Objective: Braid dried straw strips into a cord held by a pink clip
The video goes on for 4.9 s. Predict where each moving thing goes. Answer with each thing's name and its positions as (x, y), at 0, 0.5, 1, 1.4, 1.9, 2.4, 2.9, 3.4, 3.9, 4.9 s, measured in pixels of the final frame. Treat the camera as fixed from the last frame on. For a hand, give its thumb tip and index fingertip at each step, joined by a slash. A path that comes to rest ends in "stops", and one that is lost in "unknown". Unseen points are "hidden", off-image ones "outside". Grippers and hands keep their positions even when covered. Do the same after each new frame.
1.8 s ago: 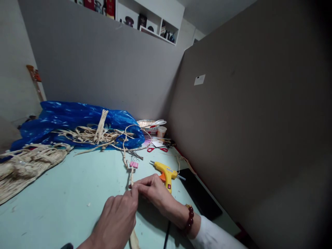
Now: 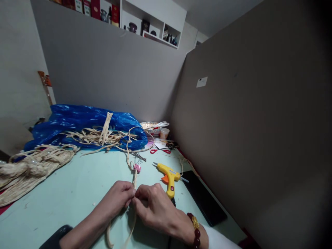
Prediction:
left hand: (139, 190)/(130, 200) (142, 188)/(136, 195) (138, 194)/(133, 202) (137, 194)/(131, 206) (141, 195)/(140, 212) (147, 200)/(142, 212) (143, 185)/(136, 187) (140, 191)/(133, 201) (141, 193)/(134, 203) (141, 192)/(137, 200)
right hand: (135, 200)/(136, 207) (138, 184)/(141, 190) (140, 195)/(142, 205) (137, 190)/(137, 199) (140, 192)/(142, 203) (137, 189)/(137, 197) (139, 188)/(135, 197) (140, 193)/(142, 198) (138, 201)/(141, 201) (137, 193)/(136, 197)

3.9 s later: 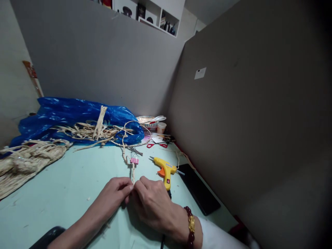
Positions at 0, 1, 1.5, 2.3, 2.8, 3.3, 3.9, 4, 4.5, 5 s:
left hand: (137, 187)/(130, 197) (137, 185)/(133, 194) (132, 187)/(133, 201) (136, 200)/(140, 208) (137, 183)/(134, 189) (137, 189)/(133, 199) (133, 190)/(125, 197) stops
right hand: (134, 195)/(137, 195) (132, 188)/(131, 191) (132, 188)/(137, 201) (133, 187)/(129, 194) (133, 186)/(137, 198) (134, 190)/(134, 185) (140, 193)/(136, 199) (139, 194)/(137, 200) (133, 209)/(132, 207) (137, 181)/(136, 195)

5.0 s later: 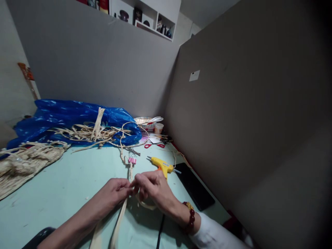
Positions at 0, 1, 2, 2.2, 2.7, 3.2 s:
right hand: (134, 179)/(133, 193) (131, 189)/(133, 199) (129, 187)/(130, 189) (128, 192)/(128, 188) (132, 200)/(136, 204) (130, 217)/(124, 210)

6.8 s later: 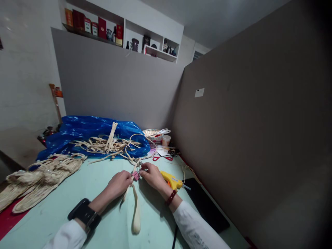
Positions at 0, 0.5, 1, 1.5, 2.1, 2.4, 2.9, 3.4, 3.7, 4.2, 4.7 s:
braided straw cord: (132, 183) (132, 179) (133, 183) (135, 183) (136, 181) (136, 180) (138, 180) (139, 179) (139, 177) (139, 182) (133, 178)
left hand: (131, 179)/(130, 186) (136, 180)/(130, 186) (136, 186)/(132, 191) (135, 183)/(134, 192) (136, 190)/(140, 194) (136, 195)/(140, 195) (140, 185)/(139, 186) unknown

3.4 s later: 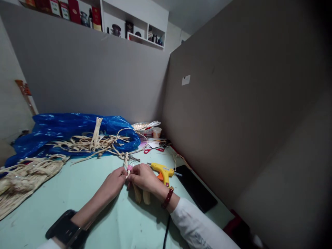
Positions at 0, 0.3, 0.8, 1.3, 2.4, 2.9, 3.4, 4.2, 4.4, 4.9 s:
braided straw cord: (128, 173) (127, 171) (127, 176) (121, 173) (125, 180) (127, 177) (126, 176) (127, 177) (128, 177) (125, 175)
right hand: (129, 178)/(129, 182) (130, 178)/(128, 182) (134, 175)/(134, 181) (120, 190)/(122, 191) (131, 179)/(128, 184) (130, 179)/(129, 184) (127, 178)/(128, 184) (133, 179)/(130, 184) (134, 179)/(133, 184) (127, 184)/(127, 185)

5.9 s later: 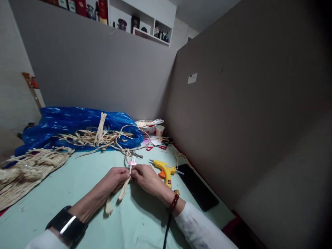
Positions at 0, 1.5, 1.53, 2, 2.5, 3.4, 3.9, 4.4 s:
left hand: (134, 174)/(127, 179) (134, 177)/(124, 192) (133, 175)/(124, 189) (134, 174)/(133, 176) (133, 173)/(131, 176) (131, 174)/(126, 179) stops
right hand: (134, 171)/(133, 179) (132, 174)/(132, 179) (132, 174)/(132, 180) (131, 173)/(132, 179) (132, 175)/(128, 182) (141, 175)/(138, 182) (148, 176)/(144, 176) (146, 174)/(141, 178)

